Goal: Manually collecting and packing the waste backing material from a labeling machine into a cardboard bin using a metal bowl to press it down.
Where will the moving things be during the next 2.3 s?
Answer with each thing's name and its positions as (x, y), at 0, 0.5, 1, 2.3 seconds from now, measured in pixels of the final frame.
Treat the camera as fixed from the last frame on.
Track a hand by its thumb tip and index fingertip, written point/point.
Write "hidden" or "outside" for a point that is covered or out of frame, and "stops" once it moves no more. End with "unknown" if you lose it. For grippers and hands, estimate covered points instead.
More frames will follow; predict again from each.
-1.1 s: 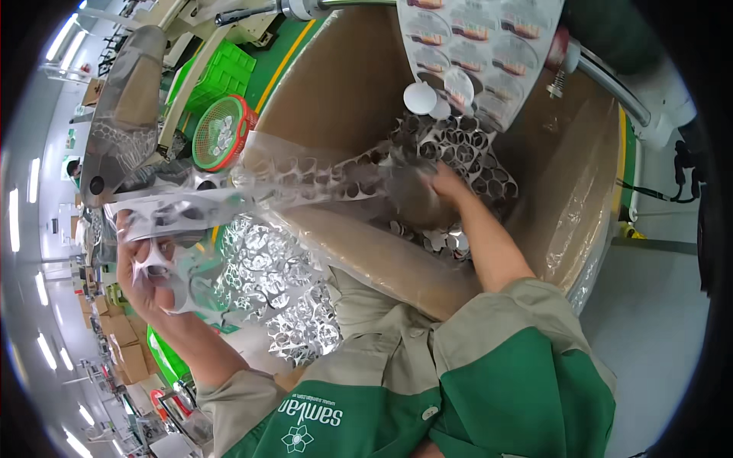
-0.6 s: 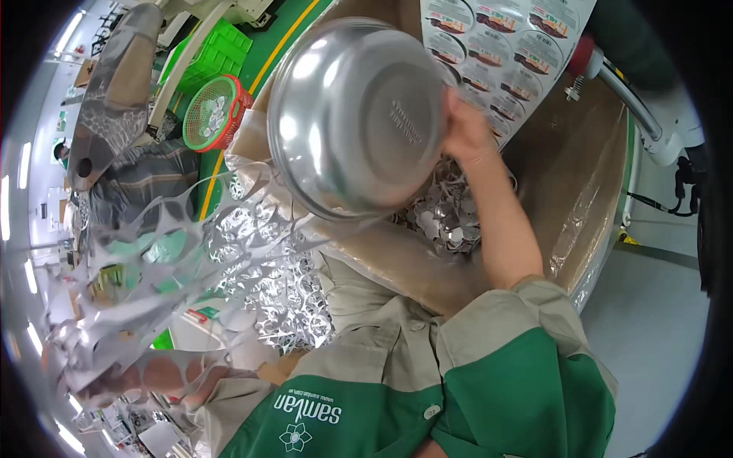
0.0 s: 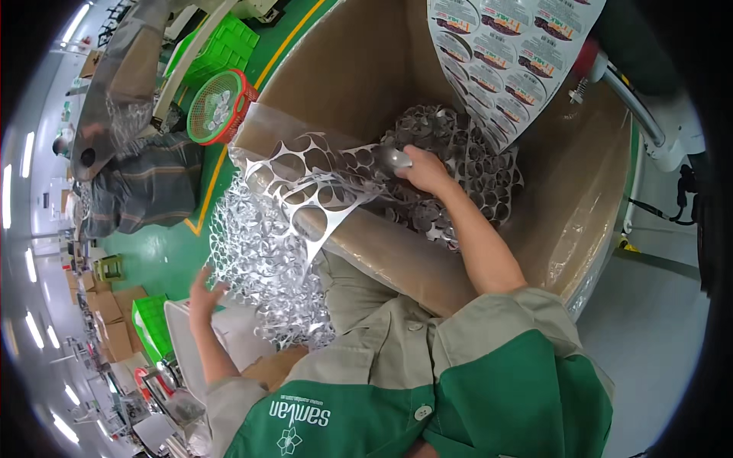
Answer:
stainless steel bowl: (389, 169) (453, 206) (372, 65) (337, 91)
perforated silver waste backing strip: (304, 200) (371, 234) (284, 177) (161, 282)
left hand: (221, 282)/(209, 267) (366, 276)/(363, 209) (236, 141)/(248, 145) (154, 416)/(162, 398)
right hand: (401, 170)/(409, 159) (468, 190)/(475, 184) (459, 83)/(441, 68) (427, 85)/(402, 85)

